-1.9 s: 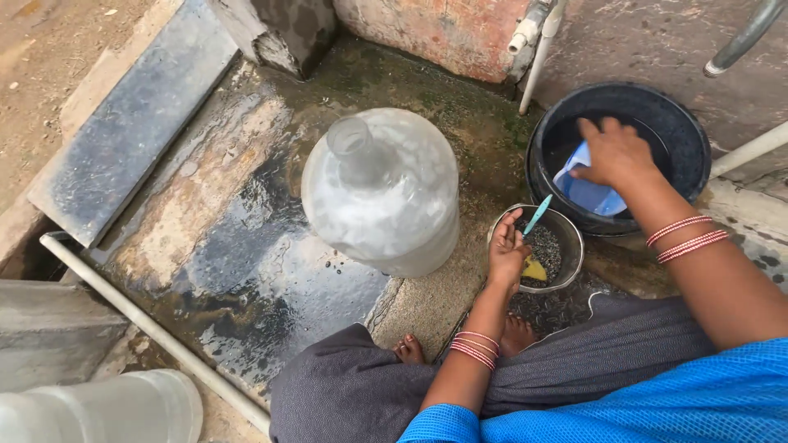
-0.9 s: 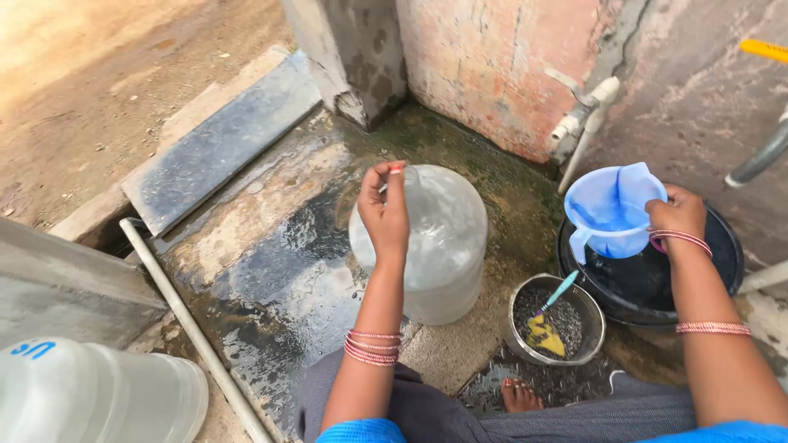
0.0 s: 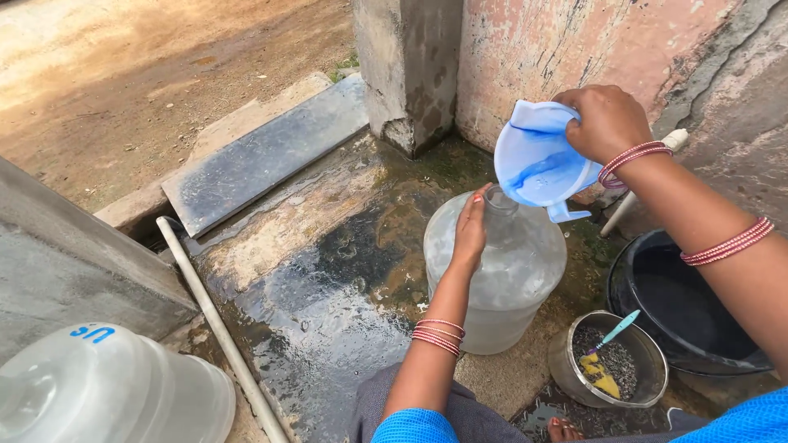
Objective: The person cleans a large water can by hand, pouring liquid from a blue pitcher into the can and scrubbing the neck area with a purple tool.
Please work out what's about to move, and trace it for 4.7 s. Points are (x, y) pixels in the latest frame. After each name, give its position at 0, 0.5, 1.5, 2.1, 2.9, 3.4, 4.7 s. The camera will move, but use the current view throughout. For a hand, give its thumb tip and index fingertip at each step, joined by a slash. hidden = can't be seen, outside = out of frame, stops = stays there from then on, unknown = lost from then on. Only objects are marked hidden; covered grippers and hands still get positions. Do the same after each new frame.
large clear water can: (497, 268) (499, 272) (504, 258) (504, 258) (482, 268) (533, 199) (465, 241)
blue plastic pitcher: (545, 156) (546, 149) (568, 149) (706, 270) (708, 296) stops
left hand: (479, 197)/(490, 187) (469, 198)/(491, 192) (475, 214)/(467, 187) (630, 327)/(648, 297) (394, 224)/(391, 219) (369, 227)/(353, 219) (330, 225)/(321, 224)
right hand: (574, 123)/(556, 105) (576, 111)/(555, 93) (615, 124)/(598, 104) (747, 274)/(753, 262) (447, 210)/(456, 187) (723, 180)/(708, 178) (640, 230)/(622, 241)

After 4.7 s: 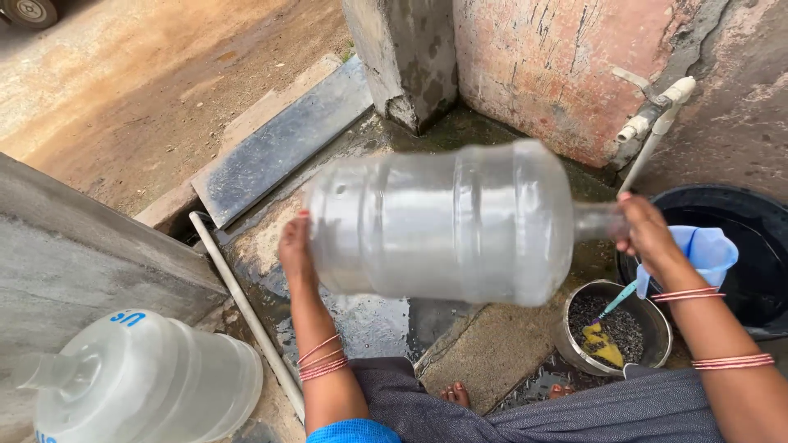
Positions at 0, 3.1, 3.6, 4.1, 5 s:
large clear water can: (443, 224) (549, 177) (564, 163) (575, 152) (493, 83)
left hand: (299, 220)/(302, 218) (714, 118)/(592, 20) unknown
right hand: (628, 199)/(613, 212) (524, 241)/(512, 239) (573, 277)/(566, 283) (504, 254)/(504, 252) (471, 263)/(487, 241)

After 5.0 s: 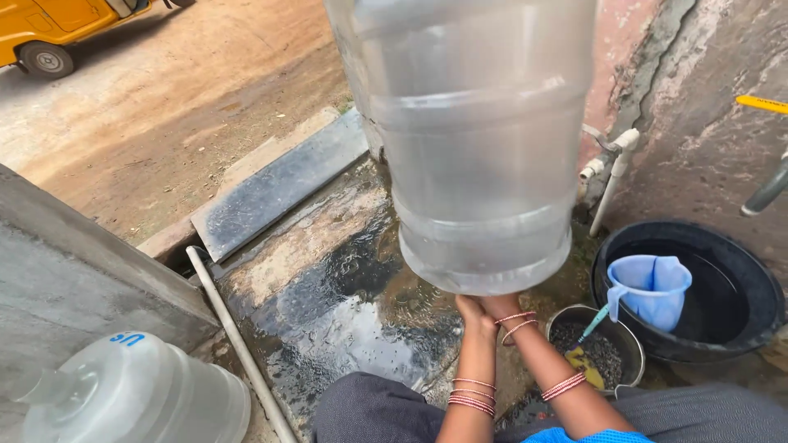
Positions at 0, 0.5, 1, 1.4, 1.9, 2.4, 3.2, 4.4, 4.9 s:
large clear water can: (478, 129) (451, 99) (497, 181) (444, 142) (423, 211) (454, 296) (473, 273) stops
blue plastic pitcher: (649, 289) (649, 289) (649, 289) (649, 289) (656, 275) (674, 277) (683, 252) (471, 189) (513, 196)
left hand: (459, 281)/(477, 267) (459, 290)/(473, 278) (453, 296)/(470, 283) (453, 293)/(470, 280) (395, 244)/(367, 236) (444, 248)/(424, 230) (477, 231)/(459, 208) (482, 237)/(453, 208) (485, 244)/(437, 220)
right hand: (460, 281)/(474, 261) (471, 229)/(476, 206) (467, 272)/(479, 253) (466, 277)/(481, 255) (646, 304)/(660, 267) (697, 261)/(699, 273) (667, 247)/(692, 249) (481, 206)/(495, 188) (508, 227)/(519, 209)

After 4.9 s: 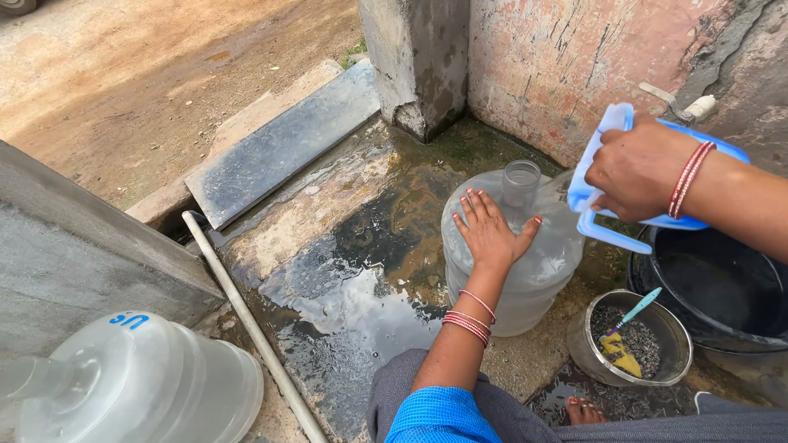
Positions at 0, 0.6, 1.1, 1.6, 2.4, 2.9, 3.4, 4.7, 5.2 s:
large clear water can: (515, 252) (512, 254) (517, 255) (527, 256) (500, 261) (550, 225) (528, 189) (488, 256) (528, 172)
blue plastic pitcher: (646, 172) (576, 159) (610, 133) (694, 192) (767, 282) stops
left hand: (537, 222)/(479, 193) (495, 211)/(466, 196) (466, 215)/(449, 203) (464, 223)/(454, 212) (420, 260)/(412, 263) (400, 236)/(402, 242) (333, 239)/(349, 217) (394, 220)/(348, 231) (363, 270)/(310, 201)
right hand: (599, 208)/(612, 187) (557, 192)/(574, 172) (565, 180)/(573, 168) (659, 192)/(688, 191) (475, 196)/(492, 179) (733, 174)/(719, 180) (739, 211)/(722, 202) (639, 243)/(625, 279) (741, 215)/(731, 215)

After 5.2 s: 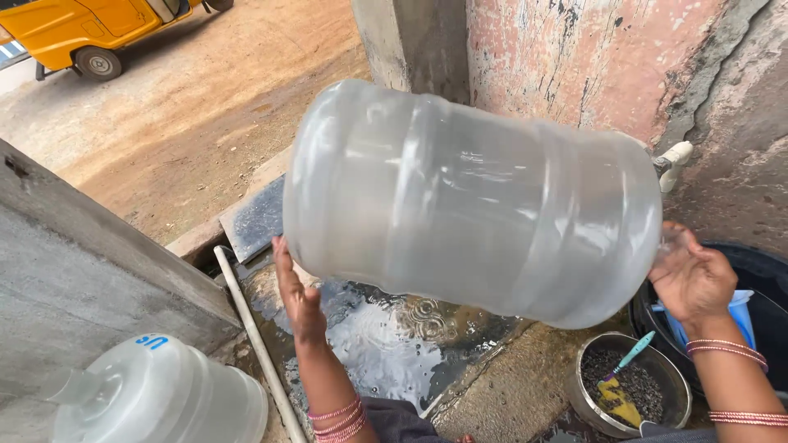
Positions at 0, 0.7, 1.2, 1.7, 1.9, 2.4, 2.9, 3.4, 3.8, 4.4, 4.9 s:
large clear water can: (474, 207) (452, 247) (460, 271) (467, 177) (581, 134) (627, 134) (441, 143) (497, 138) (574, 115) (614, 87) (642, 94)
left hand: (312, 287)/(283, 230) (306, 248)/(313, 249) (374, 245)/(346, 250) (363, 162)/(323, 76) (377, 152)/(351, 106) (503, 270)/(520, 256) (479, 281)/(492, 265) (478, 278)/(491, 266) (487, 283)/(499, 270) (502, 288)/(522, 278) (519, 283)/(538, 281)
right hand: (696, 249)/(689, 249) (638, 243)/(623, 247) (615, 292)/(597, 309) (550, 295)/(546, 284) (540, 272)/(545, 254) (536, 282)/(545, 266) (484, 284)/(494, 267) (490, 283)/(499, 271) (508, 261)/(518, 251) (523, 248)/(532, 241) (527, 260)/(536, 253)

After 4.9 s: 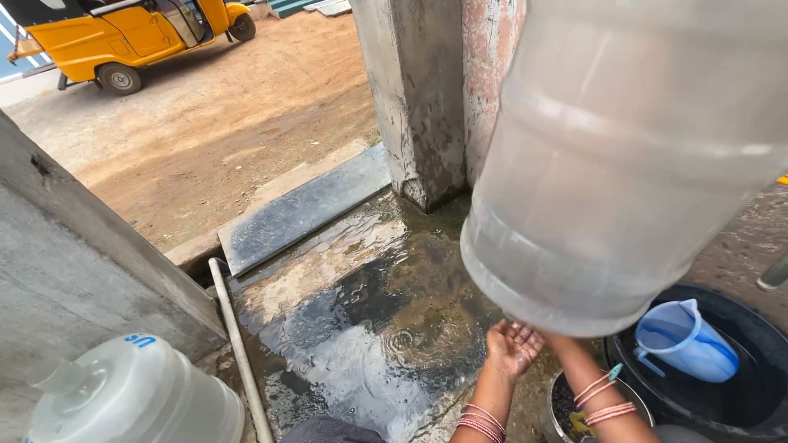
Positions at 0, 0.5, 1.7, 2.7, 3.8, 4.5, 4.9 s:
large clear water can: (622, 154) (571, 146) (477, 182) (418, 208) (560, 183) (468, 160) (557, 182)
left hand: (506, 320)/(523, 319) (498, 303)/(523, 296) (357, 259)/(388, 243) (351, 273)/(384, 245) (490, 324)/(515, 327) (366, 248)/(398, 241) (400, 244)/(420, 217)
right hand: (513, 297)/(522, 291) (516, 300)/(548, 275) (502, 315)/(514, 293) (489, 359)/(497, 324) (521, 329)/(535, 310) (497, 322)/(507, 301) (525, 333)/(535, 306)

